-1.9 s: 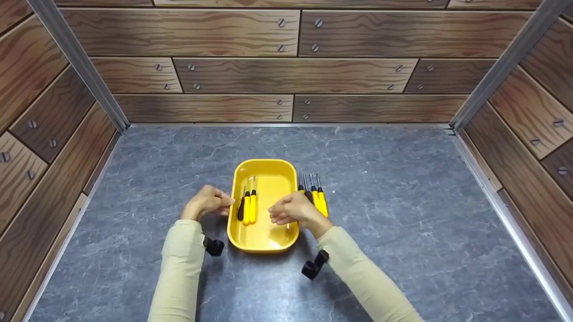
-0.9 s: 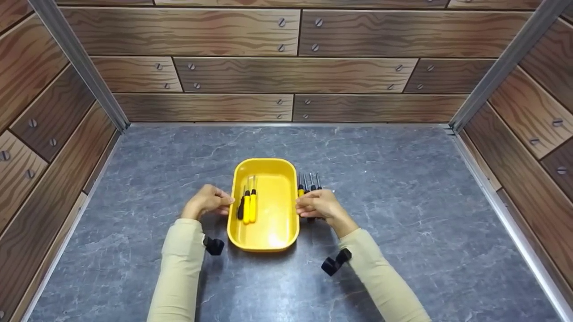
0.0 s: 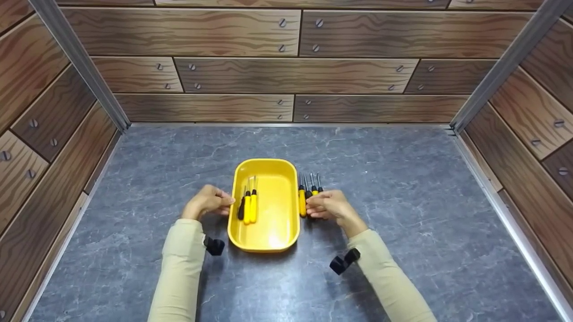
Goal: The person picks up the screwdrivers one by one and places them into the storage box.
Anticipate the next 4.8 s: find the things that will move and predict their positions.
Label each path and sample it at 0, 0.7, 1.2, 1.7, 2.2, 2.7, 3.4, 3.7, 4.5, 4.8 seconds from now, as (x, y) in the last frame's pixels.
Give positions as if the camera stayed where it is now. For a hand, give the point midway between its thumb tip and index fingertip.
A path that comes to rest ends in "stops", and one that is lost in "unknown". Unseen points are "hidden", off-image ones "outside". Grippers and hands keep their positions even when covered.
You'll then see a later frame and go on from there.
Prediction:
right hand: (315, 205) (323, 206) (332, 207) stops

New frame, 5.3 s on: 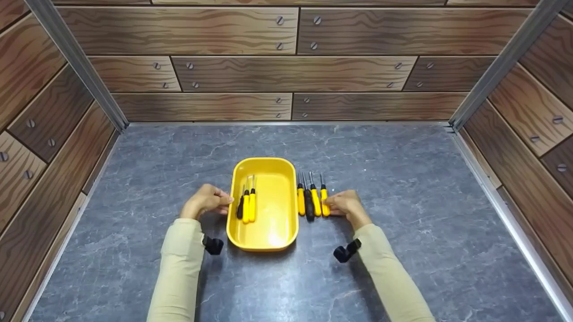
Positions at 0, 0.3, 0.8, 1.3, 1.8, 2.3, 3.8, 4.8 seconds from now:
yellow-handled screwdriver: (324, 195) (324, 195) (324, 194) (322, 192) (321, 191) (317, 190) (304, 187) (293, 186)
right hand: (331, 205) (332, 204) (333, 204) (330, 203) (328, 202) (326, 202) (312, 199) (303, 199)

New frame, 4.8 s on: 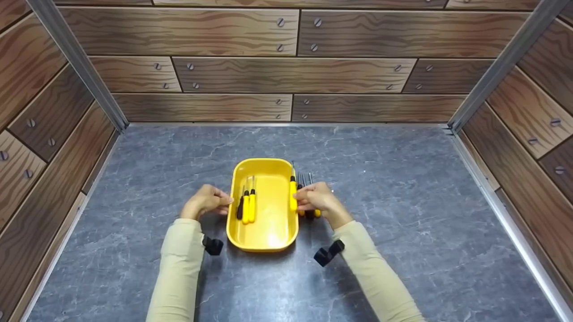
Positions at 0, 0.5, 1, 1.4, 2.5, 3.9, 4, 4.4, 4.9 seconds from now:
yellow-handled screwdriver: (293, 187) (290, 188) (286, 189) (284, 189) (274, 191) (266, 192) (265, 192) stops
right hand: (302, 200) (299, 201) (296, 202) (294, 202) (284, 204) (276, 205) stops

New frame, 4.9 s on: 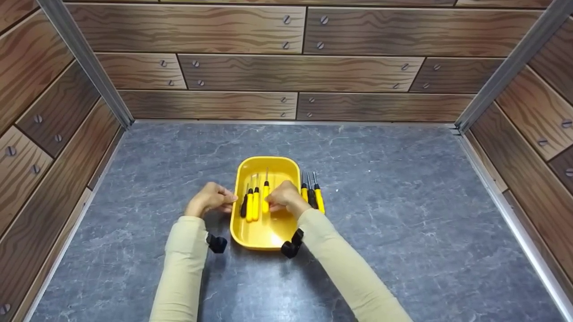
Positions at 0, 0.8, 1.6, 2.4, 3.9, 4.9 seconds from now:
right hand: (277, 203) (275, 206) (274, 205) (276, 204) (274, 207) (292, 204)

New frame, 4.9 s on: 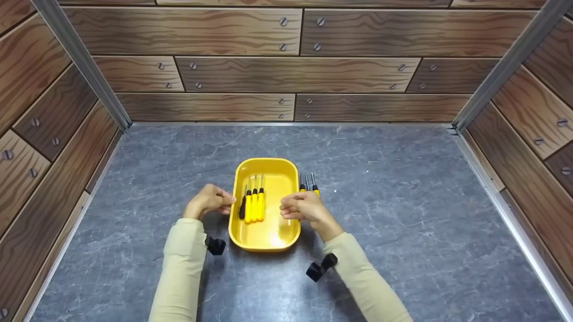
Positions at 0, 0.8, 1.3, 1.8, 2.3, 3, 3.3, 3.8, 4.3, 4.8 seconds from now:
right hand: (290, 205) (305, 199) (311, 199) (316, 199) (322, 201) (326, 202) (327, 203) stops

